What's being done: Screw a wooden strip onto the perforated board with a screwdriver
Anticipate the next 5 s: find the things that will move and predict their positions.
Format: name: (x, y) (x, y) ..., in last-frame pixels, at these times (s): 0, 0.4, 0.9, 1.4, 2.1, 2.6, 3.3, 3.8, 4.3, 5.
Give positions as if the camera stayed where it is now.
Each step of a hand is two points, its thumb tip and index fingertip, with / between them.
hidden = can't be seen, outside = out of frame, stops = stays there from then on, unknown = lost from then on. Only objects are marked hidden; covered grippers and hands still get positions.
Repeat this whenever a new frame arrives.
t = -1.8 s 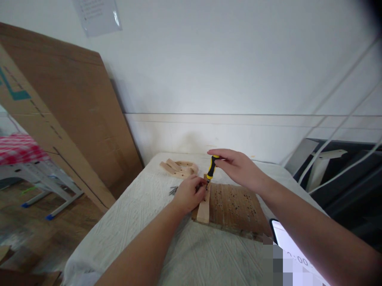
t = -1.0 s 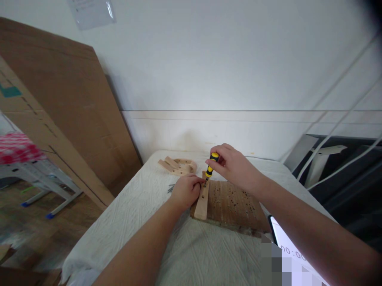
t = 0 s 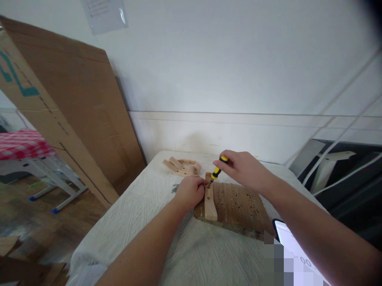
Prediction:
yellow and black screwdriver: (217, 171) (216, 171) (215, 169) (210, 170) stops
left hand: (201, 185)/(210, 185) (202, 189)/(211, 186) (201, 184)/(210, 183) (210, 177)/(213, 172) (207, 177)/(212, 173) (206, 176)/(211, 173) (208, 187)/(211, 188) (213, 181)/(212, 184) (207, 176)/(210, 172) (209, 176)/(212, 178)
right hand: (215, 162)/(218, 164) (218, 163)/(211, 151) (217, 159)/(214, 157) (213, 168)/(204, 163) (212, 165)/(203, 155) stops

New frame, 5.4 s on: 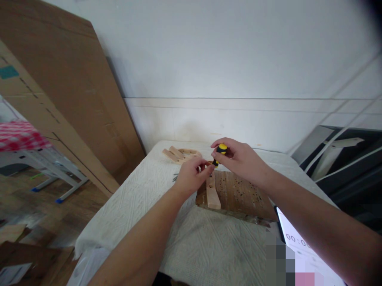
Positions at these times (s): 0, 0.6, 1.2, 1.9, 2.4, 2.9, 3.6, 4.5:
left hand: (212, 166)/(211, 167) (212, 175)/(213, 176) (211, 176)/(212, 177) (212, 176)/(212, 177) (211, 176)/(212, 177) (210, 178)/(211, 180) (214, 178)/(212, 178) (214, 179)/(215, 178)
right hand: (213, 154)/(211, 149) (223, 148)/(215, 140) (224, 148)/(216, 143) (223, 148)/(215, 143) (222, 148)/(214, 142) (211, 146)/(203, 143) (216, 152)/(209, 155) (215, 148)/(217, 152)

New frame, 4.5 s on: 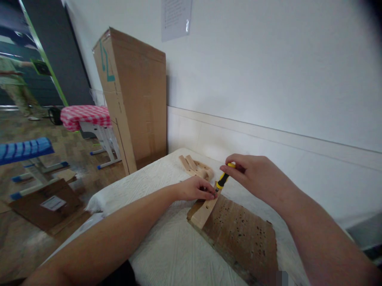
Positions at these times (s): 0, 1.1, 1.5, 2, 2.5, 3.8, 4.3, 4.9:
right hand: (223, 167)/(226, 172) (226, 164)/(220, 160) (228, 164)/(219, 159) (227, 166)/(218, 159) (227, 165)/(216, 159) (227, 165)/(234, 177) (228, 166)/(221, 160) (226, 167)/(221, 160)

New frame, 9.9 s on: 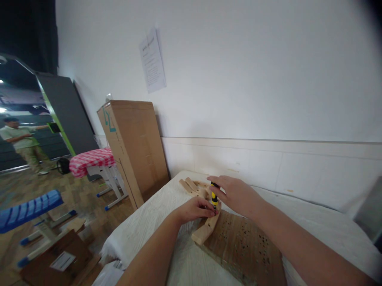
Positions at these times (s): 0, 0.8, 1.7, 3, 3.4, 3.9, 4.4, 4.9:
right hand: (213, 186)/(208, 179) (213, 189)/(217, 189) (217, 186)/(210, 180) (217, 189)/(217, 182) (218, 189)/(227, 186) (215, 188)/(223, 192) (214, 189)/(228, 197) (217, 189)/(225, 194)

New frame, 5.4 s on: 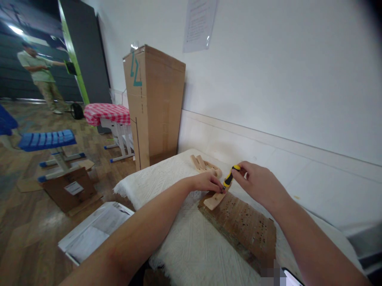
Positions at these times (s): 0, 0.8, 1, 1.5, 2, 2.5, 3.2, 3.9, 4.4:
right hand: (233, 171)/(235, 174) (234, 171)/(234, 168) (235, 170)/(240, 177) (237, 172)/(239, 174) (237, 173)/(230, 165) (234, 171)/(228, 161) (235, 169)/(237, 174) (237, 170)/(250, 183) (240, 167)/(239, 173)

